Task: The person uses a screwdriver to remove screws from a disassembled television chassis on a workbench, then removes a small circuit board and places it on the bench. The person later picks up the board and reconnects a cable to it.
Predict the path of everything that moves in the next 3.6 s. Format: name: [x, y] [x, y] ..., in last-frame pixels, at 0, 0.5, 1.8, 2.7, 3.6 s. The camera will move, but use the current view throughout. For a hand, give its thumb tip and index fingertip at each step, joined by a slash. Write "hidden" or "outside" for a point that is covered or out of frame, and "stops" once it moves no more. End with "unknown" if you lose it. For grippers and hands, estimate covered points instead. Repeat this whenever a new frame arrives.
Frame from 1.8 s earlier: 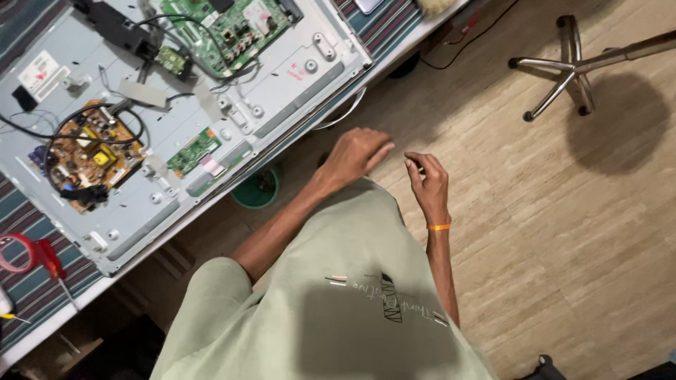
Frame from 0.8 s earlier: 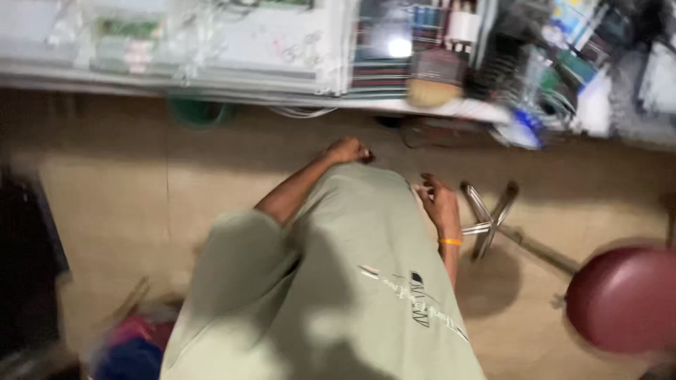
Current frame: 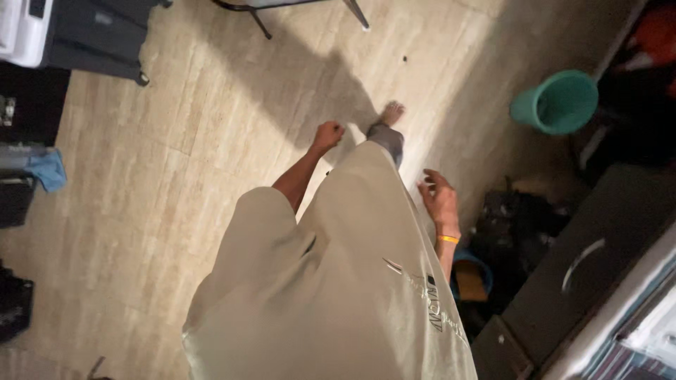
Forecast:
left hand: [355, 121]/[351, 127] [300, 24]/[300, 36] outside outside outside
right hand: [420, 184]/[428, 172] [369, 32]/[376, 17] outside outside outside

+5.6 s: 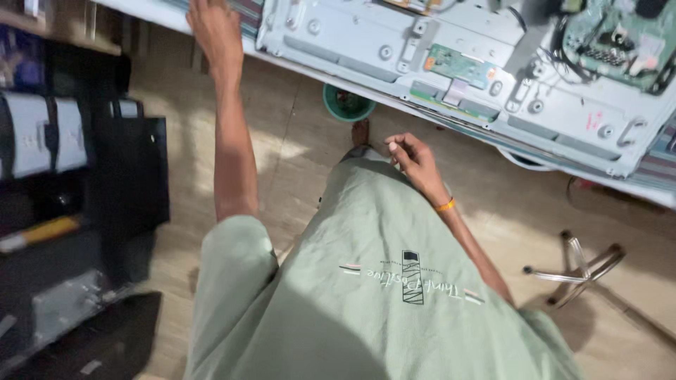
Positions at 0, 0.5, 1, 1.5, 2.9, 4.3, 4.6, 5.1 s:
red-handled screwdriver: hidden [378, 51] [508, 104] [489, 111] [494, 52] [457, 37] [458, 41] [460, 48]
small screw: [392, 146] [398, 127] [405, 106] [414, 79] [433, 59] hidden hidden hidden
left hand: [232, 6]/outside [340, 90]/[341, 90] [390, 71]/[399, 73] [403, 74]/[415, 80] [400, 76]/[414, 79] [391, 77]/[403, 84] [389, 79]/[401, 87] [387, 83]/[399, 90]
right hand: [393, 145]/[389, 142] [385, 106]/[376, 92] [471, 104]/[486, 94] [451, 104]/[475, 103] [460, 62]/[457, 58] [447, 49]/[451, 43] [444, 49]/[452, 47] [438, 57]/[442, 52]

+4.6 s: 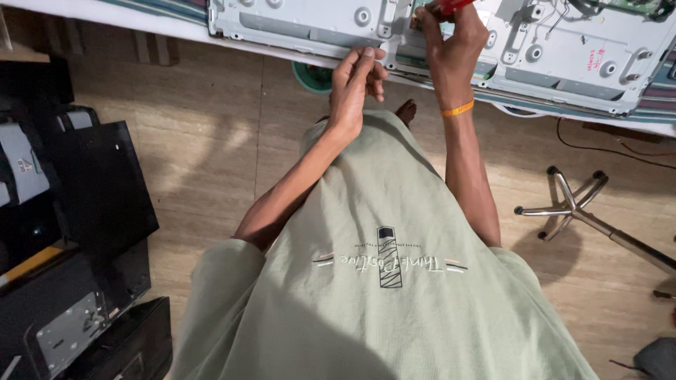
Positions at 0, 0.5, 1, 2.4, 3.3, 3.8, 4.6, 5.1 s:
red-handled screwdriver: [449, 5] [453, 10] outside outside stops
black plastic housing with small circuit board: hidden hidden hidden [556, 27] [441, 61] [445, 60] [435, 65] [433, 67]
left hand: [367, 51]/[381, 57] [366, 56]/[379, 61] [402, 38]/[391, 11] [251, 13]/[252, 3] [371, 38]/[367, 22] [374, 36]/[370, 20] [361, 43]/[360, 26] [359, 45]/[358, 28]
right hand: [425, 9]/[434, 6] [418, 17]/[422, 12] [396, 37]/[403, 16] [575, 16]/[582, 15] [488, 93]/[496, 69] [494, 87]/[498, 68] [481, 92]/[492, 69] [475, 89]/[516, 59]

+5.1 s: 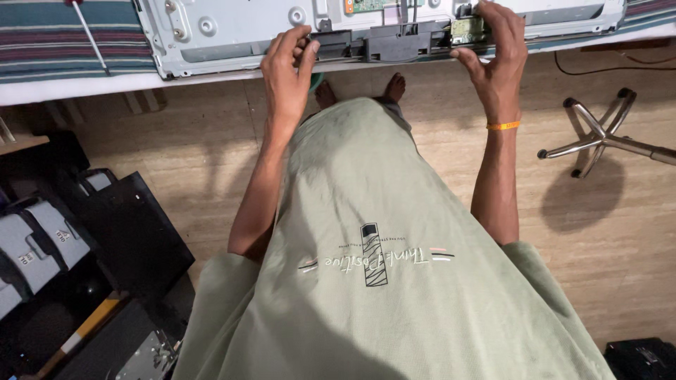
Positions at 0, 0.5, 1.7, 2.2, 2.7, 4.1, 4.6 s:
black plastic housing with small circuit board: [395, 43] [389, 47] [393, 52] [393, 51] [385, 53] [385, 53] hidden
left hand: [315, 44]/[309, 28] [309, 46]/[304, 33] [358, 73]/[342, 31] [299, 76]/[289, 60] [309, 70]/[302, 54] [352, 203]/[351, 208] [370, 287]/[366, 287]
right hand: [445, 52]/[480, 8] [441, 57]/[471, 16] [454, 28]/[459, 11] [451, 23]/[446, 10] outside [367, 180]/[354, 176] [354, 280]/[342, 282]

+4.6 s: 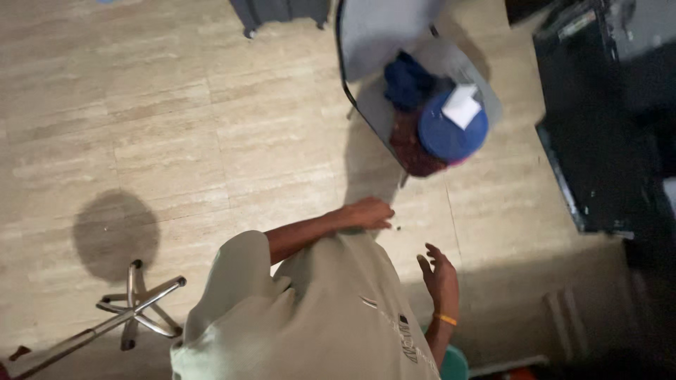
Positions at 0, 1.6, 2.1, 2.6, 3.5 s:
left hand: [391, 230]/[391, 221] outside outside/[222, 9] outside [363, 293]/[358, 286]

